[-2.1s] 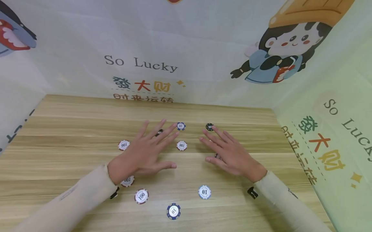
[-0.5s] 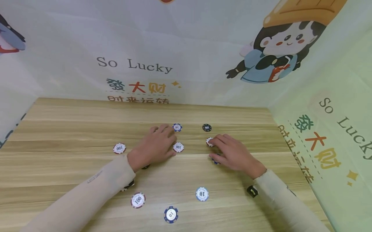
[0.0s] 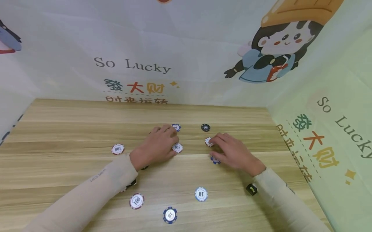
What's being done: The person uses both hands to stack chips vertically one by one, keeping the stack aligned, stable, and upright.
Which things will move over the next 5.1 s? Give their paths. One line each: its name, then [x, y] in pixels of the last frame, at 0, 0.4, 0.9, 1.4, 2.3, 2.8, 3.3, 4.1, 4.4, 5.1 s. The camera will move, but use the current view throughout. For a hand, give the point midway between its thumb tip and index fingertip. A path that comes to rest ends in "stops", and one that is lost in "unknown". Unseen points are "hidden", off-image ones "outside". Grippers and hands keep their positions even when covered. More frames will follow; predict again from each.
red and white 100 poker chip: [177, 148] [177, 150] [177, 153] [177, 154] stops
red and white 100 poker chip: [209, 142] [209, 142] [210, 142] [210, 141] [208, 143] [205, 143] [201, 144] [194, 146] [189, 148] [180, 152]
right hand: [204, 145] [203, 145] [203, 142] [203, 140] [201, 141] [198, 140] [194, 141] [186, 142] [182, 145] [174, 148]

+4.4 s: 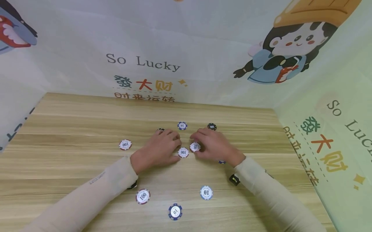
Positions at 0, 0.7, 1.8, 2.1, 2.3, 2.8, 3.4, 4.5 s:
red and white 100 poker chip: [195, 147] [186, 150] [183, 152] stops
right hand: [188, 143] [181, 146] [178, 146] [181, 145] [186, 144] [199, 147] [213, 153] [215, 156]

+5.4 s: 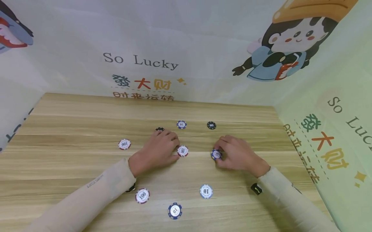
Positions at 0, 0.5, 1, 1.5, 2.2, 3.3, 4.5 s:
dark blue 10 poker chip: [216, 154] [211, 152] [205, 150] [197, 150] [187, 149] [183, 150] [183, 151]
right hand: [210, 152] [205, 150] [199, 148] [192, 147] [183, 147] [179, 148] [190, 144]

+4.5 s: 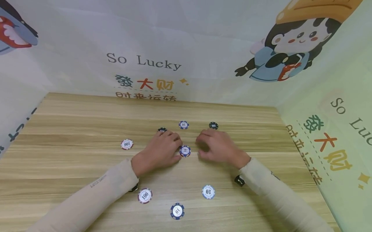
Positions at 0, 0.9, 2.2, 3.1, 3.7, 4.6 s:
black 100 poker chip: [213, 126] [213, 126] [213, 127] [213, 129] [214, 132] [210, 136]
right hand: [193, 144] [200, 137] [205, 127] [205, 127] [206, 130] [202, 133]

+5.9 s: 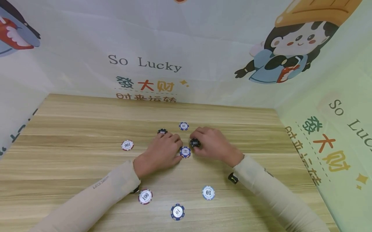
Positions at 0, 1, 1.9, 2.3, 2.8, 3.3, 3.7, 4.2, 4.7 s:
black 100 poker chip: [195, 142] [187, 149] [185, 151] stops
right hand: [188, 140] [180, 146] [180, 148] [181, 149] [182, 147] [184, 139] [184, 135] [182, 130] [178, 128]

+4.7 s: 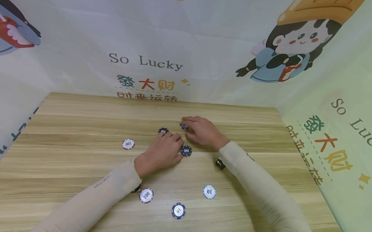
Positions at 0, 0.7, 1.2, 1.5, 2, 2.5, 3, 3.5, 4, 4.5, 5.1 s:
dark blue 10 poker chip: [184, 126] [186, 129] [188, 130] [189, 131] [189, 135] [190, 138] [189, 143] [188, 147] [187, 149] stops
right hand: [179, 127] [180, 128] [182, 129] [182, 131] [183, 134] [184, 136] [183, 141] [183, 145] [182, 148] stops

